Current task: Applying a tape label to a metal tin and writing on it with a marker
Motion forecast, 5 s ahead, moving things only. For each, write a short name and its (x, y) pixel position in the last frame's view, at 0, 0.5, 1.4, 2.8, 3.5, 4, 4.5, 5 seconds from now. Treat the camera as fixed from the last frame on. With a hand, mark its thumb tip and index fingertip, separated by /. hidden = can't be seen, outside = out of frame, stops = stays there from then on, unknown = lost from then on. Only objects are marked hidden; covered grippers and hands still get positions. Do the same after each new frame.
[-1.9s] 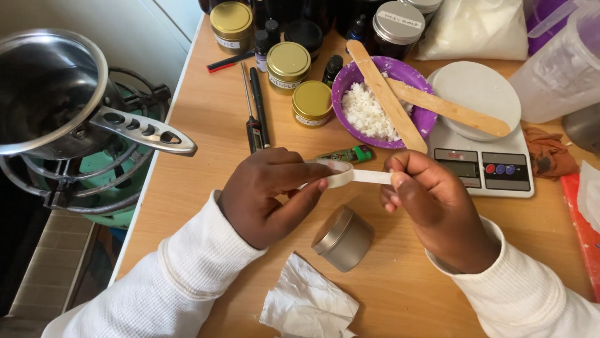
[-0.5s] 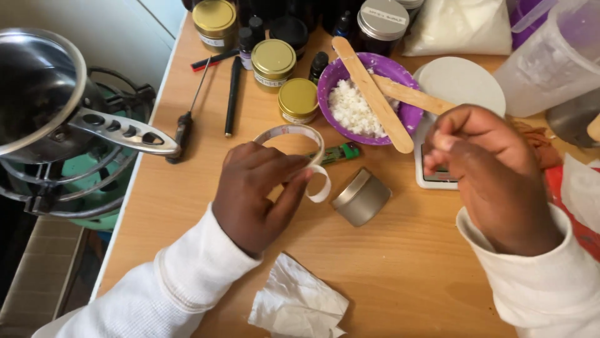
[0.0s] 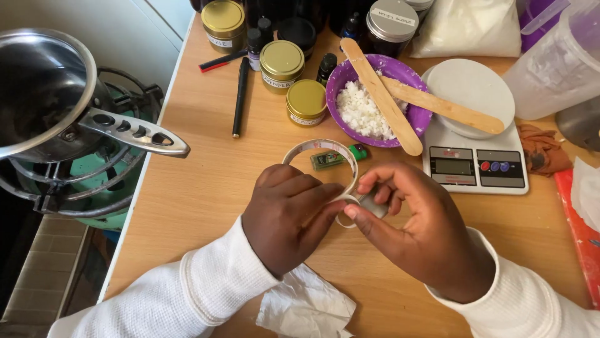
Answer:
roll of white masking tape: (321, 169) (317, 166) (315, 162) (308, 159) (316, 161) (298, 159) (301, 166) (303, 167)
strip of white tape: (346, 210) (361, 193) (347, 212) (366, 186) (346, 212) (354, 168) (364, 170) (367, 172)
left hand: (343, 206)/(341, 189) (340, 202)/(338, 186) (340, 200)/(338, 184) (326, 189)/(332, 177) (334, 198)/(340, 188) (321, 183)/(322, 174) (316, 185)/(316, 181) (316, 186)/(316, 182)
right hand: (351, 212)/(361, 190) (369, 195)/(368, 185) (388, 192)/(361, 172) (359, 195)/(351, 180) (348, 195)/(350, 192) (378, 175)/(377, 164) (400, 162)/(387, 147) (407, 156)/(390, 150)

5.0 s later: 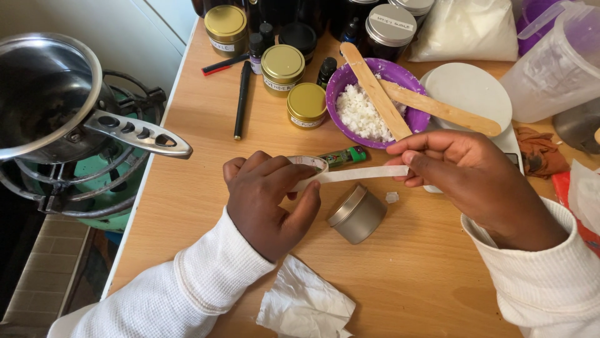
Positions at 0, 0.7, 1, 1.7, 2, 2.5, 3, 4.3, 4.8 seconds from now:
roll of white masking tape: (302, 168) (318, 162) (318, 166) (307, 158) (312, 161) (310, 153) (305, 155) (329, 172) (329, 178)
strip of white tape: (366, 173) (347, 216) (344, 219) (355, 200) (361, 197) (343, 205) (357, 199) (372, 206) (367, 204)
left hand: (315, 187)/(315, 183) (336, 200)/(342, 190) (336, 200)/(340, 191) (329, 193)/(333, 186) (333, 197)/(336, 191) (330, 191)/(334, 183) (328, 190)/(332, 181) (352, 193)/(346, 202) (335, 177)/(342, 204)
right hand: (405, 158)/(388, 152) (353, 200)/(351, 191) (353, 203)/(354, 208) (367, 192)/(371, 161) (349, 197)/(348, 186) (358, 194)/(361, 174) (339, 199)/(342, 186) (358, 191)/(360, 189) (362, 199)/(356, 186)

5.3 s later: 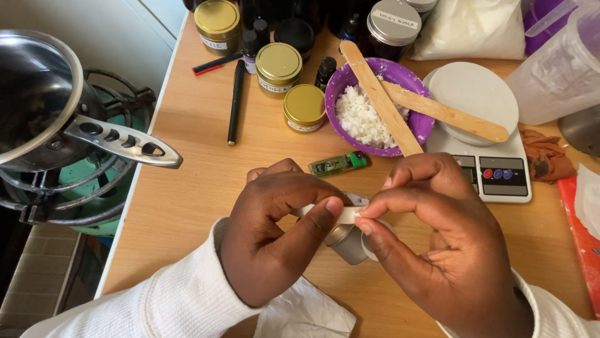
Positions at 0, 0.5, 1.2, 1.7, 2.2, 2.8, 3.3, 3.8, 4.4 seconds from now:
roll of white masking tape: (334, 207) (337, 216) (337, 224) (321, 193) (259, 133) (263, 143) stops
strip of white tape: (373, 230) (367, 239) (378, 226) (381, 270) (419, 193) (378, 217) (368, 225) (362, 219) (369, 234)
left hand: (339, 201)/(354, 225) (339, 206)/(355, 221) (344, 209)/(366, 230) (298, 170)/(310, 188) (275, 155)/(274, 164) (356, 208)/(358, 208) (345, 215)/(343, 220) (334, 220)/(316, 222) (331, 250)/(323, 255)
right hand: (366, 222)/(363, 211) (372, 227)/(372, 216) (373, 236)/(378, 231) (398, 256)/(412, 255) (416, 208)/(418, 161) (380, 231)/(360, 197) (376, 247)/(359, 178) (395, 226)/(380, 215) (408, 213)/(389, 190)

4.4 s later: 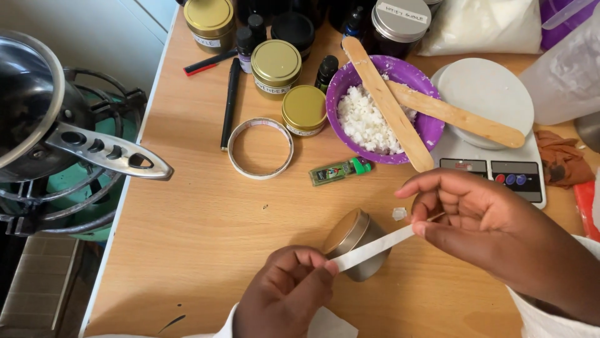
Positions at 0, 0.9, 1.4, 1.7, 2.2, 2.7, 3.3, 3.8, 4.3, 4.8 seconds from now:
strip of white tape: (375, 248) (369, 220) (374, 221) (380, 225) (377, 225) (376, 224) (375, 221) stops
round bronze metal tin: (357, 244) (361, 221) (368, 217) stops
left hand: (334, 264)/(325, 268) (328, 223)/(322, 228) (337, 232)/(330, 227) (337, 241)/(330, 235) (331, 230)/(328, 229) (329, 227)/(326, 222) stops
right hand: (417, 228)/(396, 202) (416, 220)/(399, 185) (427, 206)/(421, 177) (431, 212)/(437, 165) (430, 218)/(431, 171) (429, 217)/(428, 169) (426, 214)/(429, 166) (424, 215)/(431, 176) (421, 213)/(429, 186) (420, 212)/(429, 189)

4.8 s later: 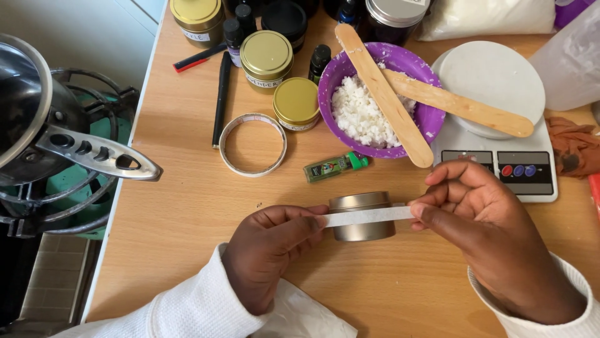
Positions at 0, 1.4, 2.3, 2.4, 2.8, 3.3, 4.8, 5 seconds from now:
strip of white tape: (367, 216) (364, 219) (357, 211) (357, 211) (350, 213) (355, 216) (370, 204) (362, 212)
round bronze metal tin: (362, 217) (362, 217) (362, 217) (362, 217) (351, 213) (356, 216) (370, 207) (363, 215)
left hand: (321, 220)/(322, 219) (325, 220)/(327, 228) (315, 226)/(308, 193) (316, 232)/(306, 191) (328, 257)/(317, 205) (335, 261)/(324, 208) (255, 168)/(264, 167) (221, 128)/(225, 110)
right hand: (418, 208)/(427, 183) (408, 211)/(420, 188) (420, 197)/(415, 192) (413, 214)/(410, 205) (393, 230)/(383, 212) (387, 218)/(389, 218) (396, 213)/(383, 195) (385, 220)/(375, 194)

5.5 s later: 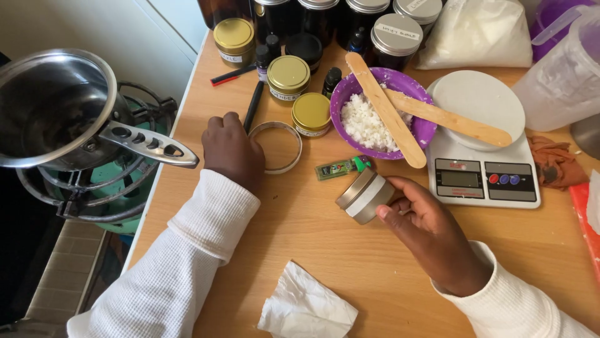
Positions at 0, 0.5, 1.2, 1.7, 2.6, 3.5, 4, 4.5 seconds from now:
black marker pen: (249, 117) (263, 116) (372, 227) (369, 246) (322, 197) (347, 221) (365, 255) (445, 249)
left hand: (244, 141)/(239, 130) (263, 130)/(255, 137) (349, 228)/(369, 207) (346, 241)/(368, 232) (314, 198)/(317, 183) (339, 223)/(339, 206) (371, 273)/(379, 247) (370, 248)/(339, 204)
right hand: (381, 209)/(375, 183) (385, 208)/(381, 174) (393, 237)/(387, 228) (377, 263)/(382, 236) (405, 259)/(420, 235) (382, 253)/(384, 231) (357, 278)/(375, 257) (415, 235)/(446, 236)

